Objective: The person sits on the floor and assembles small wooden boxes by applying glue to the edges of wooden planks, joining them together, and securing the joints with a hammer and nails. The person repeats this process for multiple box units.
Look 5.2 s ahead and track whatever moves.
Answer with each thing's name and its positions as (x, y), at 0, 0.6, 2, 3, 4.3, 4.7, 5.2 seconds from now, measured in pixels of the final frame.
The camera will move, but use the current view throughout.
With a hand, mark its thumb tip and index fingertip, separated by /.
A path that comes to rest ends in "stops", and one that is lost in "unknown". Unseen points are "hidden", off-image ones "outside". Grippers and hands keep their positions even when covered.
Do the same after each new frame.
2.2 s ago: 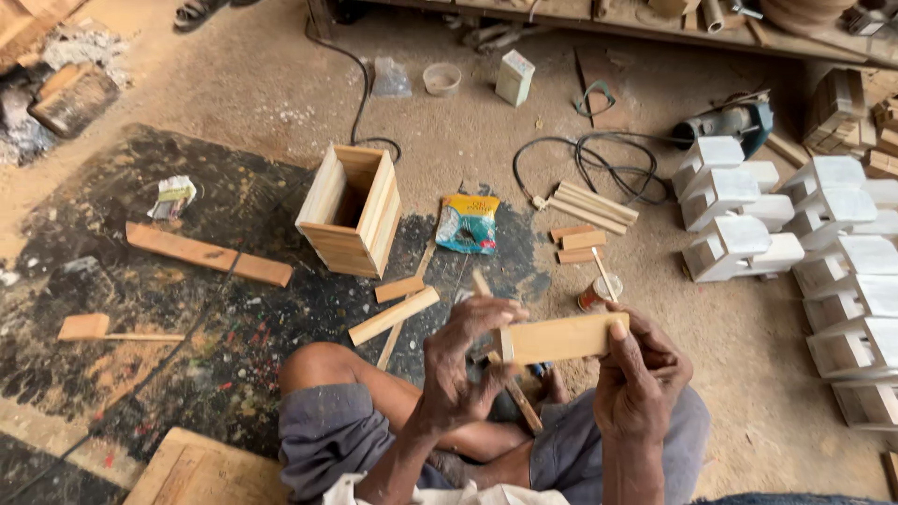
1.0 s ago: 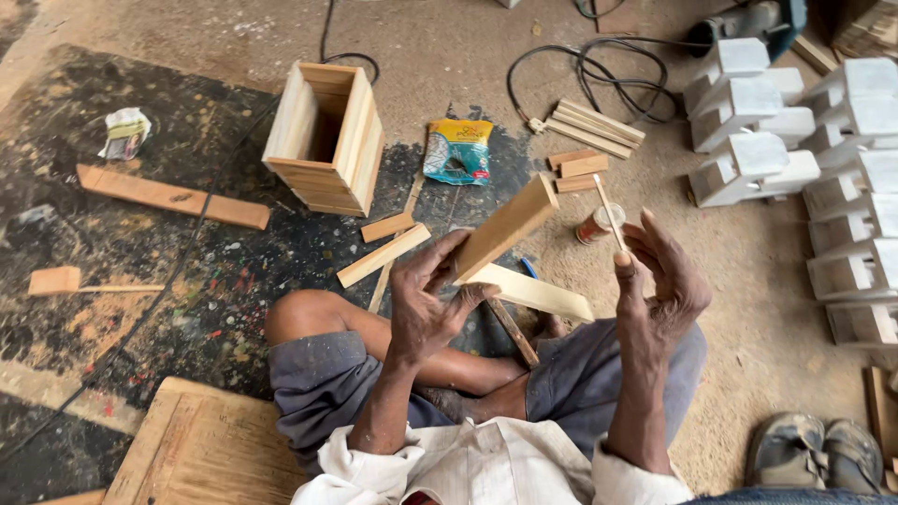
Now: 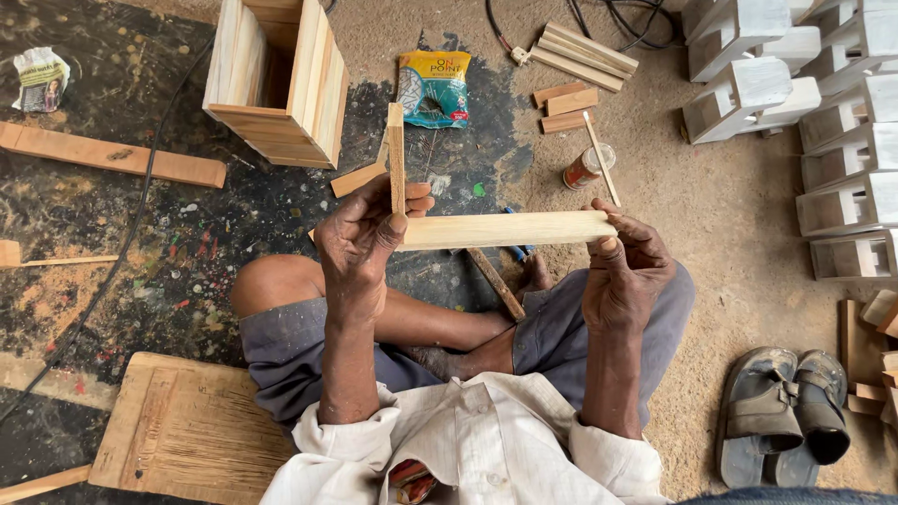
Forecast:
L-shaped pale wooden piece: (484, 230) (462, 215) (414, 230) (394, 242) (319, 206) (324, 192) (335, 166)
short brown wooden plank: (358, 178) (358, 178) (358, 178) (358, 178) hidden (371, 177) (440, 183)
left hand: (405, 215)/(404, 177) (396, 234)/(394, 194) (333, 210)/(340, 188) (337, 231)/(336, 220) (306, 234)/(295, 200) (309, 227)/(298, 192) (339, 192)/(335, 167)
right hand: (608, 240)/(618, 220) (551, 218)/(562, 199) (474, 231)/(468, 207) (458, 229)/(458, 222) (384, 187)/(365, 175) (414, 207)/(411, 193) (474, 218)/(467, 190)

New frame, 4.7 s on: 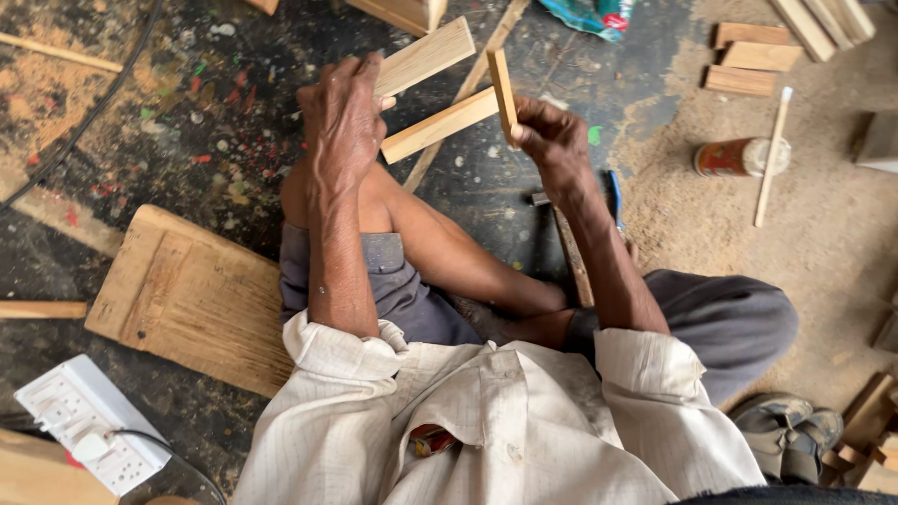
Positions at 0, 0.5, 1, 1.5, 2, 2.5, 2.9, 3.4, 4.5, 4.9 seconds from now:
L-shaped pale wooden piece: (407, 67) (448, 49) (485, 71) (509, 149) (491, 153) (458, 154) (464, 146) stops
short brown wooden plank: (502, 95) (606, 148) (631, 156) (581, 162) (557, 172) (562, 164) (582, 172) (615, 178) (563, 170) (565, 168)
left hand: (375, 109)/(375, 57) (441, 90)/(446, 50) (470, 107)/(478, 65) (480, 160)/(504, 125) (458, 168)/(487, 134) (529, 173)/(549, 135) (536, 171)/(552, 130) (535, 175)/(558, 139) (548, 184)/(555, 150) (546, 179)/(558, 153)
right hand: (511, 129)/(511, 108) (594, 186)/(598, 144) (586, 186)/(612, 144) (556, 173)/(565, 149) (541, 180)/(548, 155) (546, 181)/(550, 151) (563, 187)/(571, 146) (589, 175)/(625, 151) (553, 183)/(555, 157) (786, 208)/(816, 167)

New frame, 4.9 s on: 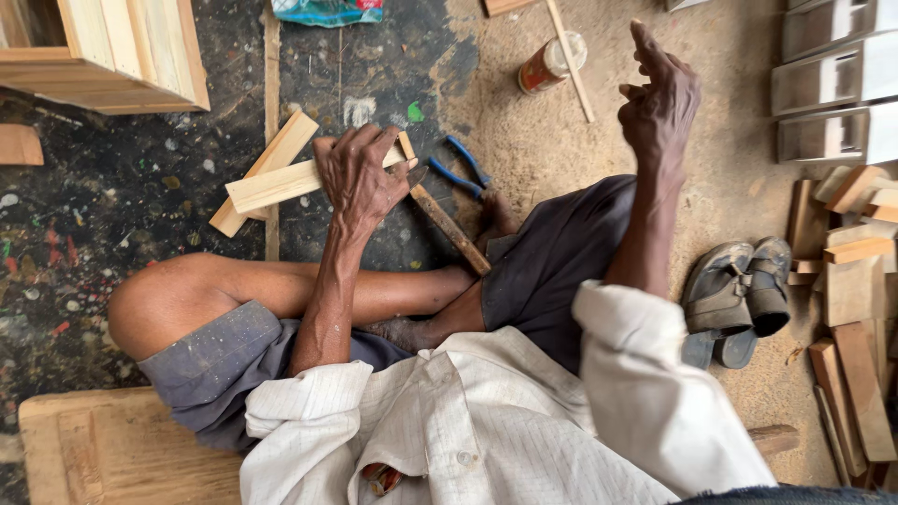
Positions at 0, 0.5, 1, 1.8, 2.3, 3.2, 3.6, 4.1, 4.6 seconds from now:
L-shaped pale wooden piece: (309, 177) (276, 182) (289, 178) (292, 178) (300, 175) (311, 166) stops
short brown wooden plank: (406, 146) (379, 150) (385, 146) (390, 145) (394, 144) (406, 137) stops
thin wooden glue stick: (570, 59) (630, 57) (704, 71) (610, 64) (657, 70) (492, 137) (472, 142) (463, 144) (471, 148)
left hand: (401, 163)/(395, 135) (376, 170)/(369, 140) (383, 166)/(375, 133) (390, 167)/(379, 132) (391, 165)/(382, 131) (402, 154)/(394, 125) stops
right hand: (620, 77)/(617, 28) (542, 92)/(522, 67) (661, 62)/(654, 57) (567, 58)/(565, 56) (641, 60)/(636, 61) (528, 122)/(514, 121) (509, 122)/(494, 125) (505, 123)/(492, 126) (508, 139)/(497, 131)

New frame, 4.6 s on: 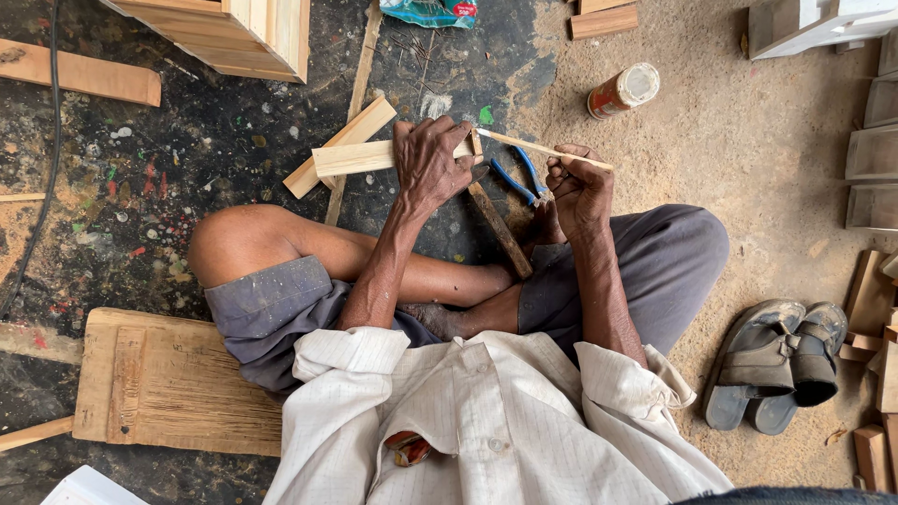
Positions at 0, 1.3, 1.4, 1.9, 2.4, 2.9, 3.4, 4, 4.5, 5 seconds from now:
thin wooden glue stick: (544, 150) (546, 164) (545, 161) (552, 163) (543, 151) (554, 163) (655, 72) (647, 92) stops
right hand: (572, 158)/(563, 150) (565, 166)/(560, 161) (564, 164)/(559, 160) (570, 164)/(565, 159) (563, 156)/(559, 151) (573, 163)/(568, 159) (671, 113)/(671, 95) (678, 122)/(656, 120) (506, 178)/(511, 139) (475, 160)/(469, 133)

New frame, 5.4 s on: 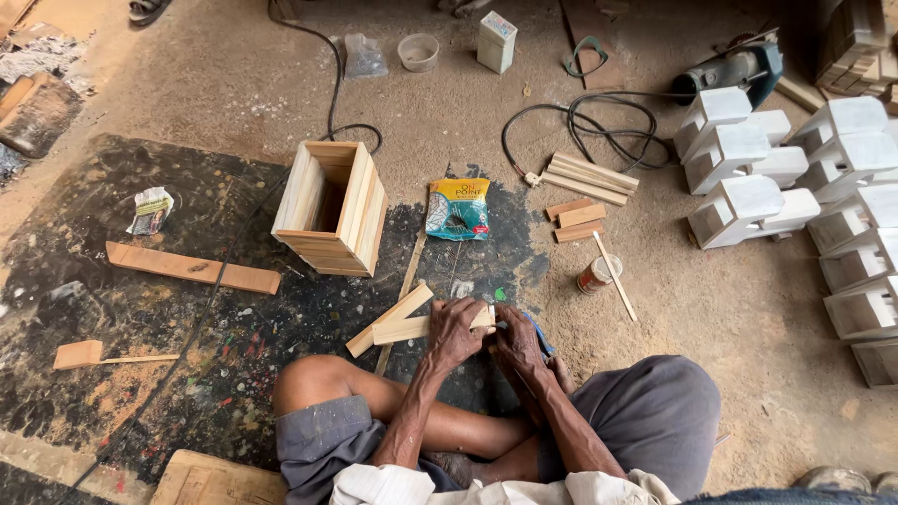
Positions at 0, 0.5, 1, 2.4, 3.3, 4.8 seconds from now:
L-shaped pale wooden piece: (422, 325) (424, 320) (415, 307) (417, 323) stops
left hand: (487, 328)/(486, 302) (484, 324)/(486, 299) (472, 311)/(477, 285) (478, 332)/(479, 304) stops
right hand: (501, 327)/(492, 306) (497, 332)/(494, 308) (499, 316)/(491, 292) (496, 335)/(484, 309) (489, 335)/(480, 311) (485, 345)/(482, 307)

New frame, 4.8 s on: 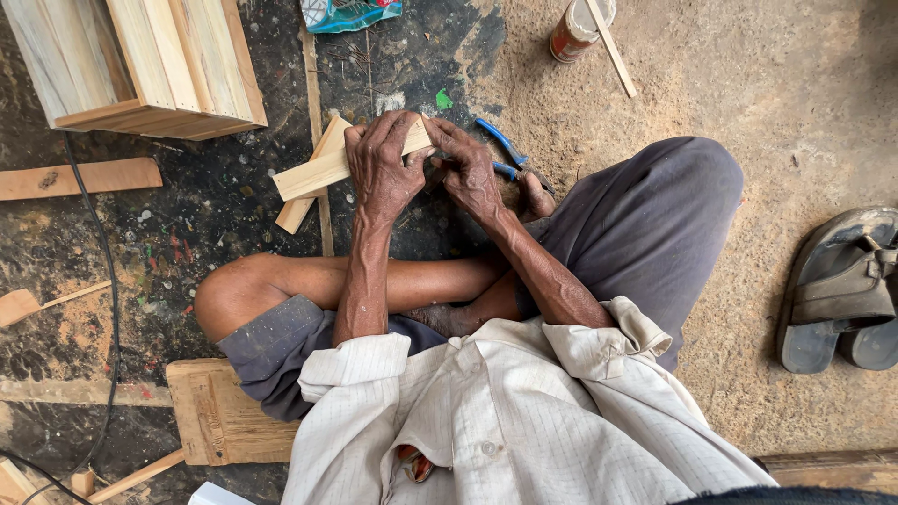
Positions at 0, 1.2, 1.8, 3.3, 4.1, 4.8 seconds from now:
L-shaped pale wooden piece: (342, 164) (344, 168) (343, 168) (360, 148) (356, 153) (356, 156)
wooden-handled hammer: hidden hidden hidden (489, 179) (474, 135) (468, 139)
left hand: (426, 150)/(414, 117) (427, 153)/(415, 120) (423, 152)/(416, 118) (453, 134)/(433, 100) (446, 137)/(428, 108) (443, 135)/(428, 103)
right hand: (440, 162)/(420, 117) (442, 159)/(416, 123) (441, 155)/(417, 121) (489, 199)/(503, 147) (501, 172)/(483, 128) (503, 170)/(483, 134)

